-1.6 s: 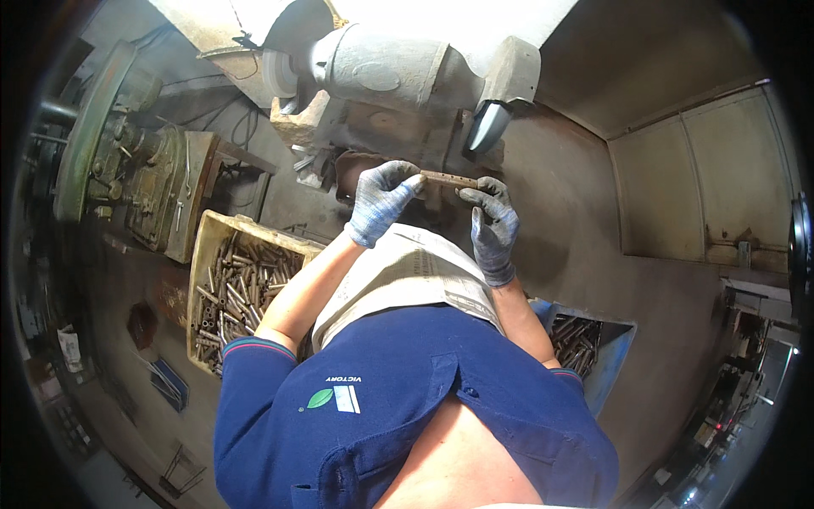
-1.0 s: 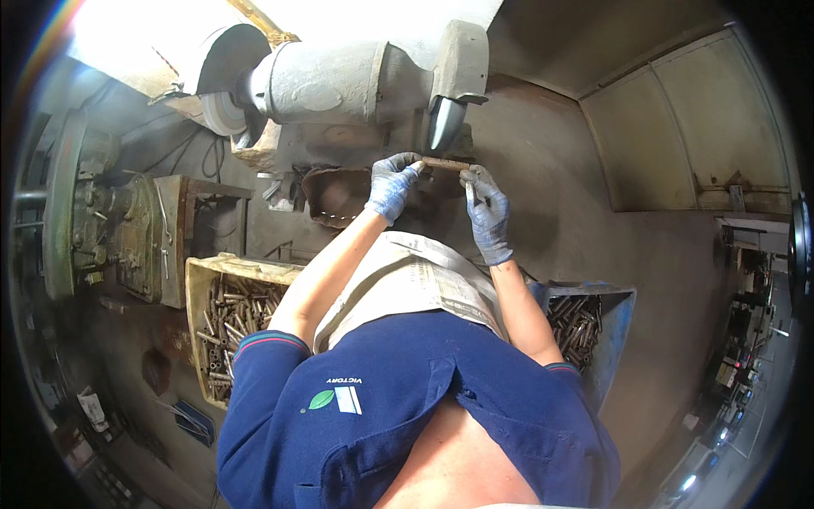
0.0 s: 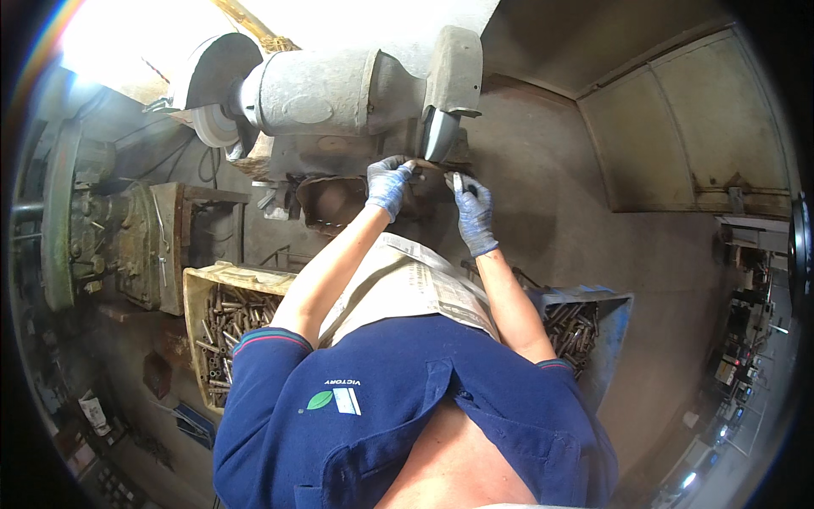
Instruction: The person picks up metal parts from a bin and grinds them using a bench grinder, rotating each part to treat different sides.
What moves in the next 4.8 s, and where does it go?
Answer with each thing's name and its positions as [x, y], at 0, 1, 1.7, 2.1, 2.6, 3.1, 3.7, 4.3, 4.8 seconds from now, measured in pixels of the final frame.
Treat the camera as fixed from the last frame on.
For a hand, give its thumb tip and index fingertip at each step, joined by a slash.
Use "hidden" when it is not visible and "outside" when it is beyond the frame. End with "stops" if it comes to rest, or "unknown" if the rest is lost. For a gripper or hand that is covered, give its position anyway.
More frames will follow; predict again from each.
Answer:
perforated metal tube: [432, 167] [415, 175] [424, 194] [428, 184] [447, 170] [416, 162] [431, 164] [418, 175] [436, 201]
left hand: [414, 160]/[417, 162] [388, 175]/[390, 169] [397, 184]/[399, 185] [401, 183]/[403, 179] [426, 166]/[430, 164] [398, 158]/[402, 158] [412, 158]/[415, 159] [391, 175]/[394, 173] [402, 204]/[404, 193]
right hand: [453, 178]/[449, 181] [435, 210]/[435, 190] [445, 233]/[446, 210] [455, 212]/[451, 196] [469, 187]/[465, 179] [440, 175]/[436, 172] [453, 177]/[445, 175] [440, 202]/[438, 188] [446, 247]/[459, 216]

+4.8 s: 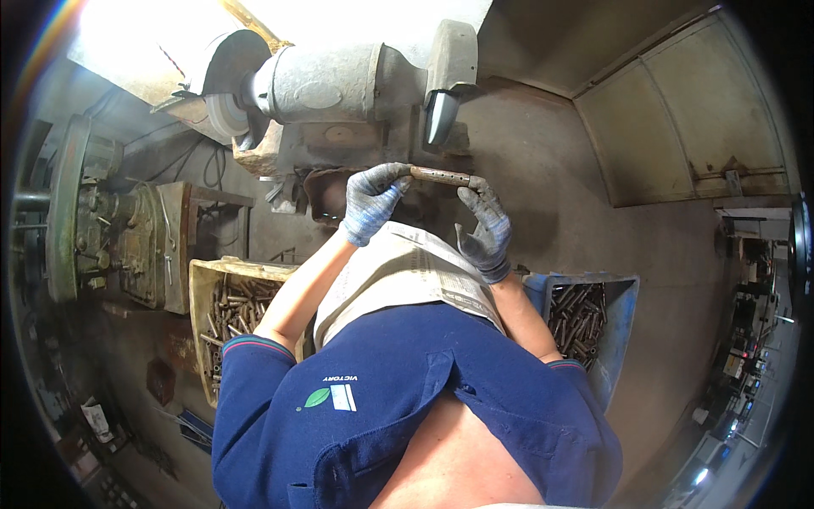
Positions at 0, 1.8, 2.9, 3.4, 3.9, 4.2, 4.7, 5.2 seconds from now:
perforated metal tube: [440, 177] [434, 152] [550, 251] hidden hidden hidden hidden hidden
perforated metal tube: hidden hidden hidden hidden hidden hidden [236, 308] [330, 206]
left hand: [408, 182]/[409, 172] [414, 148]/[418, 148] [395, 220]/[397, 223] [381, 239]/[381, 238] [232, 328]/[233, 325] [240, 319]/[236, 313] [223, 305]/[223, 305] [307, 197]/[309, 201]
right hand: [452, 220]/[463, 190] [456, 165]/[450, 160] [526, 272]/[550, 265] [444, 241]/[443, 231] [406, 243]/[406, 240] [398, 243]/[397, 239] [423, 242]/[422, 235] [354, 257]/[350, 219]

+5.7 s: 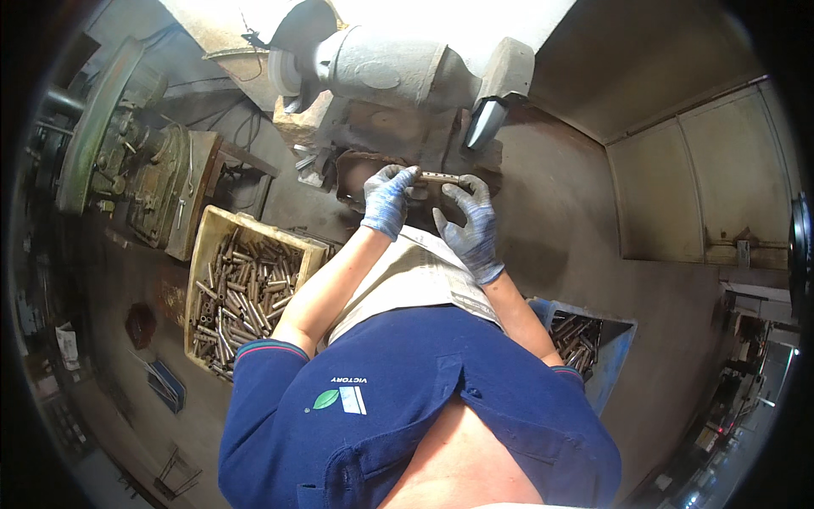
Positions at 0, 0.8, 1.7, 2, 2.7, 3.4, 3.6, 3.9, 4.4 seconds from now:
perforated metal tube: [439, 178] [481, 163] [476, 163] [469, 159] [463, 165] [468, 162] [470, 161] [481, 164] [458, 153]
left hand: [416, 169]/[414, 172] [463, 159]/[466, 160] [461, 152]/[462, 155] [453, 149]/[455, 152] [435, 156]/[439, 156] [447, 155]/[449, 155] [450, 154]/[452, 155] [464, 159]/[467, 159] [442, 148]/[445, 148]
right hand: [438, 210]/[450, 188] [499, 183]/[496, 174] [492, 178]/[485, 177] [485, 176]/[481, 172] [473, 202]/[479, 178] [482, 192]/[484, 176] [484, 186]/[486, 173] [502, 182]/[498, 175] [477, 172]/[473, 166]

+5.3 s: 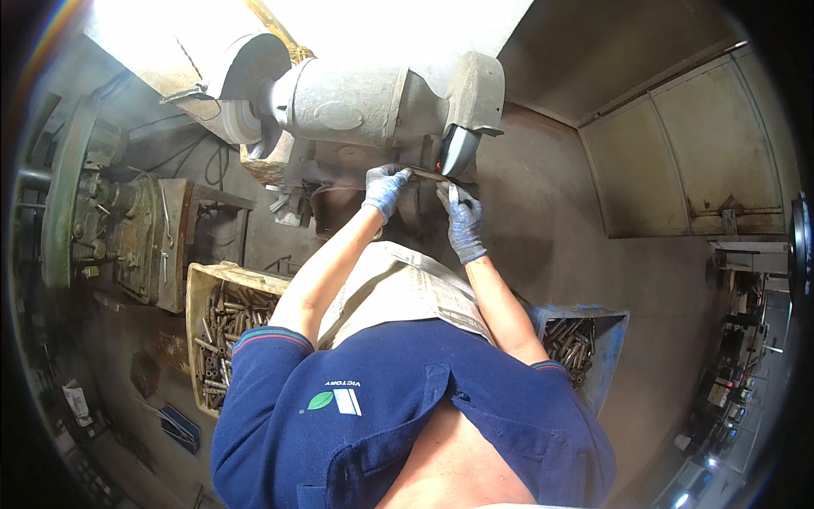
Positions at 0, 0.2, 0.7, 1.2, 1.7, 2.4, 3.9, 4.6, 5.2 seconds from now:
perforated metal tube: [429, 174] [431, 184] [450, 206] [454, 209] [559, 317] hidden hidden hidden hidden
perforated metal tube: hidden hidden hidden hidden hidden hidden [237, 302] [360, 247] [438, 236]
left hand: [410, 171]/[410, 171] [409, 183]/[411, 180] [419, 208]/[422, 195] [419, 214]/[422, 199] [419, 253]/[418, 256] [367, 261]/[366, 255] [225, 300]/[226, 297] [360, 233]/[369, 223] [411, 240]/[415, 233]
right hand: [449, 190]/[443, 185] [451, 207]/[448, 195] [459, 254]/[470, 223] [472, 244]/[470, 227] [569, 342]/[559, 331] [465, 280]/[459, 275] [439, 267]/[437, 271] [376, 267]/[368, 252] [471, 258]/[461, 250]

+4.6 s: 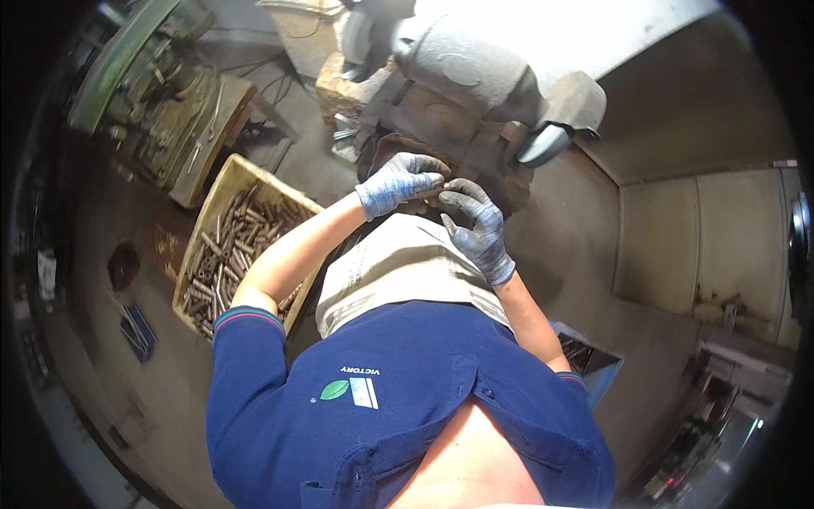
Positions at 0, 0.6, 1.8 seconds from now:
perforated metal tube: [435, 190] [506, 210] [523, 179]
left hand: [442, 176]/[449, 173] [481, 204]/[484, 200] [509, 171]/[511, 172]
right hand: [444, 214]/[443, 196] [528, 241]/[522, 230] [537, 200]/[534, 193]

